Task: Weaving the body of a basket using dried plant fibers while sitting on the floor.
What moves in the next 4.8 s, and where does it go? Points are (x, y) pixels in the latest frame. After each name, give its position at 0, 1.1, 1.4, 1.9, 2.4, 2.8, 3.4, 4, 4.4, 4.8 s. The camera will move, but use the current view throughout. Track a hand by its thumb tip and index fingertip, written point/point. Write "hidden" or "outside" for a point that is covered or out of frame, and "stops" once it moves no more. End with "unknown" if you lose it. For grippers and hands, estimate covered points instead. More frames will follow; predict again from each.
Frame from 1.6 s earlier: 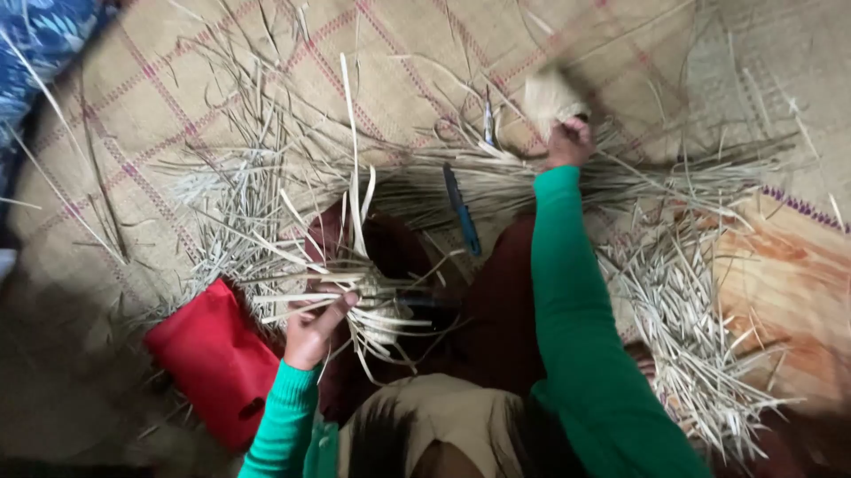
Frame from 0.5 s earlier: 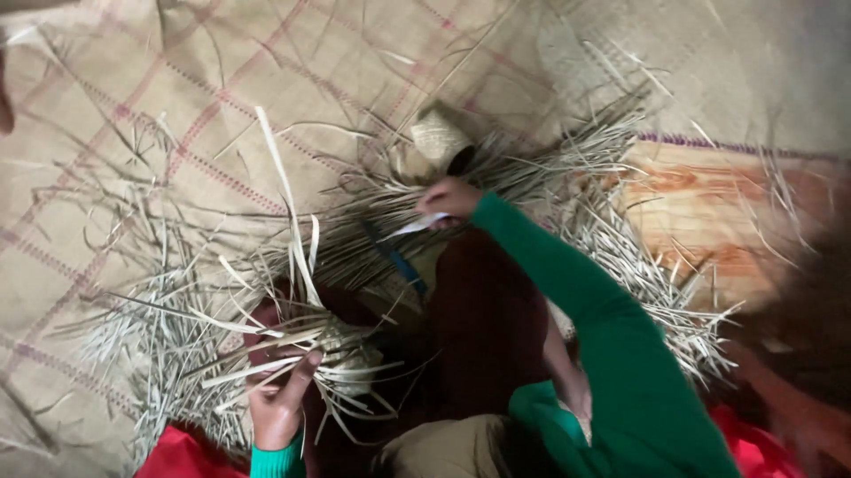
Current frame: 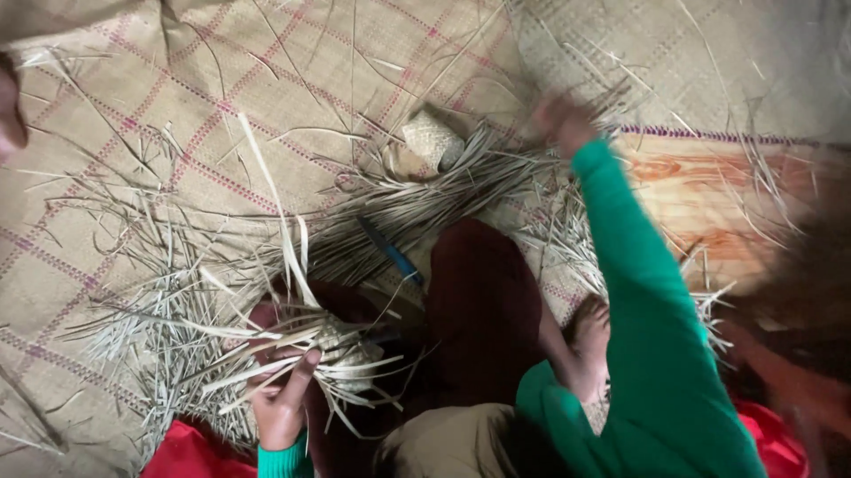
partly woven basket with loose strands: (339, 352) (364, 358) (343, 373) (373, 346) (335, 360) (348, 363) (340, 358) (337, 360) (338, 355) (336, 341)
small finished woven basket: (433, 138) (433, 138) (433, 138) (433, 138) (433, 138) (433, 138) (386, 118) (359, 149) (395, 137) (392, 150)
left hand: (312, 359)/(305, 353) (355, 368)/(341, 371) (335, 379)/(323, 386) (368, 348)/(361, 343) (327, 368)/(331, 365) (329, 381)/(332, 388) (317, 376)/(323, 385) (319, 373)/(324, 379) (320, 362)/(322, 371) (324, 348)/(324, 352)
right hand: (543, 121)/(544, 106) (566, 252)/(571, 253) (443, 207)/(443, 201) (385, 349)/(375, 341) (361, 349)/(352, 342) (444, 159)/(451, 147) (422, 131)/(421, 128) (402, 164)/(400, 160) (424, 156)/(421, 152) (422, 175)/(421, 162)

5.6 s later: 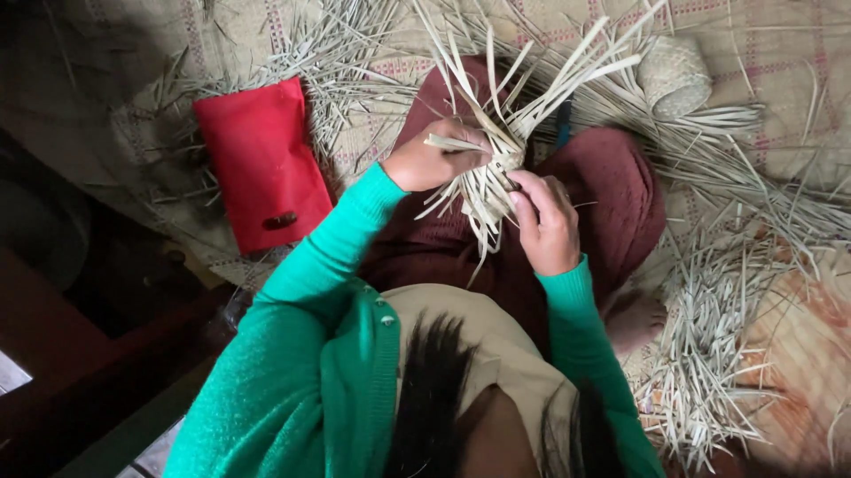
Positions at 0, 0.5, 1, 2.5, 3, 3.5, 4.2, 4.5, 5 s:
partly woven basket with loose strands: (495, 173) (487, 175) (474, 168) (480, 166) (479, 165) (473, 166) (473, 162) (471, 156) (466, 156)
left hand: (483, 162)/(484, 170) (478, 164)/(477, 167) (455, 162)/(468, 158) (471, 178)/(472, 192) (481, 176)/(480, 177) (476, 181)/(483, 183) (466, 158)/(465, 151) (459, 149)/(456, 143) (448, 145)/(448, 142)
right hand: (513, 193)/(510, 178) (512, 186)/(495, 172) (495, 180)/(479, 172) (497, 175)/(493, 173) (498, 178)/(494, 171) (492, 170)/(487, 168) (492, 166)/(487, 159) (487, 167)/(485, 162) (481, 166)/(478, 162)

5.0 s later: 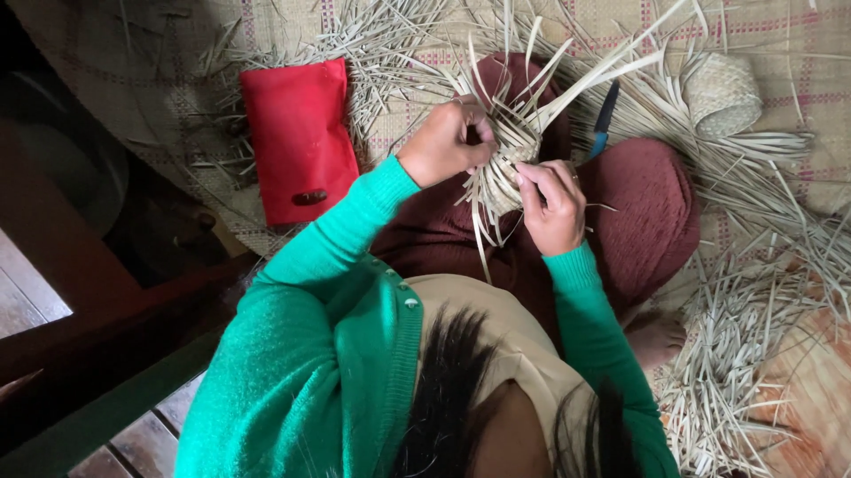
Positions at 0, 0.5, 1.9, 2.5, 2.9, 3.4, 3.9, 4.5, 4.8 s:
partly woven basket with loose strands: (505, 159) (509, 161) (516, 173) (517, 175) stops
left hand: (488, 147)/(488, 144) (496, 158)/(495, 148) (492, 164)/(499, 163) (496, 171)/(495, 161) (497, 176)/(496, 165) (501, 178)/(494, 169) (498, 179)/(495, 172) (490, 174)/(494, 169) (490, 174)/(496, 172)
right hand: (519, 172)/(516, 167) (524, 176)/(515, 166) (534, 193)/(528, 172) (537, 197)/(524, 176) (537, 198)/(524, 182) (540, 198)/(524, 191) stops

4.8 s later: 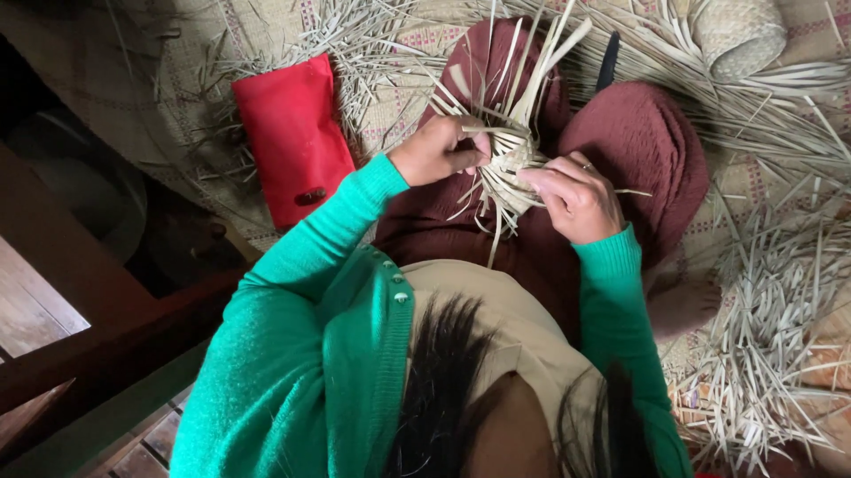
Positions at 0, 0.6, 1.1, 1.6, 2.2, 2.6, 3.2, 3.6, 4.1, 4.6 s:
black-handled awl: hidden (534, 183) (529, 180) (539, 178) (552, 177) (540, 183) (541, 174) stops
left hand: (482, 160)/(487, 158) (491, 180)/(494, 160) (490, 182)/(489, 165) (490, 163)/(490, 147) (512, 183)/(519, 166) (500, 181)/(497, 181) (492, 176)/(504, 174) (485, 163)/(491, 158) stops
right hand: (537, 178)/(521, 177) (514, 185)/(528, 181) (507, 176)/(518, 178) (548, 181)/(558, 184) (524, 179)/(526, 179) (518, 187)/(514, 184) (511, 181)/(524, 168) stops

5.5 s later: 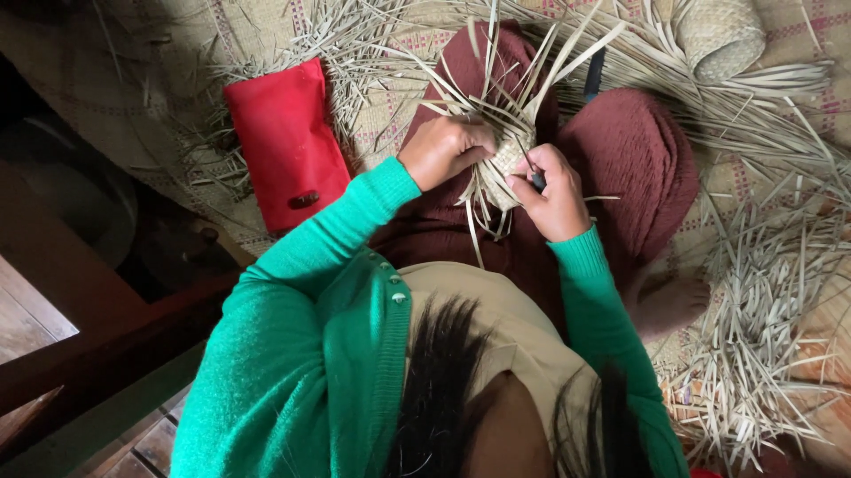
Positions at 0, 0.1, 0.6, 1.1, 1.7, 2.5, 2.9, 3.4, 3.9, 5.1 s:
partly woven basket with loose strands: (507, 157) (506, 157) (505, 164) (504, 167) (517, 163) (514, 161) (515, 160) (518, 168) (520, 168) (511, 170)
black-handled awl: (535, 174) (534, 174) (532, 181) (532, 185) (553, 187) (550, 184) (552, 182) hidden hidden hidden
left hand: (491, 155)/(492, 155) (493, 155)/(493, 155) (491, 175)/(492, 164) (493, 182)/(497, 177) (491, 172)/(496, 153) (492, 161)/(504, 154) (500, 155)/(504, 139) (513, 168)/(516, 162) (506, 168)/(513, 158) (497, 170)/(509, 160)
right hand: (509, 180)/(519, 168) (509, 180)/(519, 168) (502, 180)/(513, 173) (500, 184)/(510, 179) (531, 184)/(539, 184) (521, 185)/(529, 182) (530, 180)/(529, 176) (548, 185)/(533, 161) (544, 192)/(524, 179) (535, 185)/(517, 180)

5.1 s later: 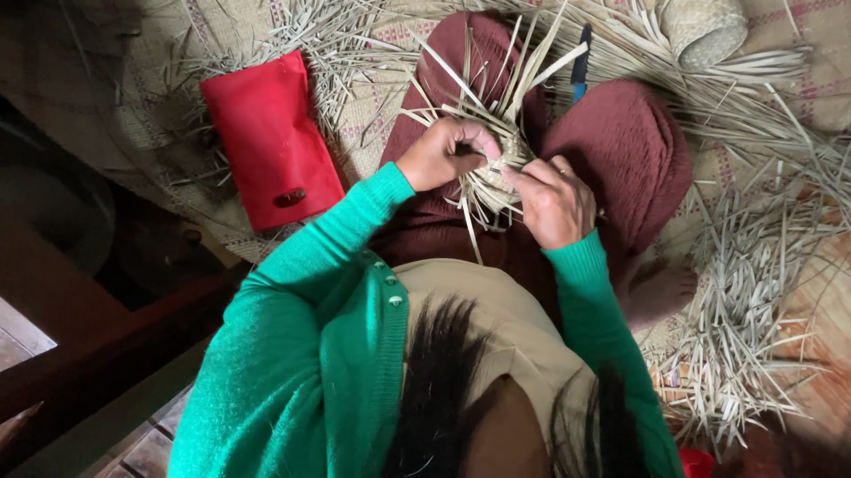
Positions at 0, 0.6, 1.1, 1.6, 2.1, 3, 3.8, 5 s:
right hand: (523, 180)/(505, 176) (522, 175)/(501, 167) (518, 178)/(498, 173) (518, 179)/(499, 172) (517, 179)/(500, 174) (519, 185)/(501, 171) (511, 189)/(520, 165) (517, 176)/(523, 176)

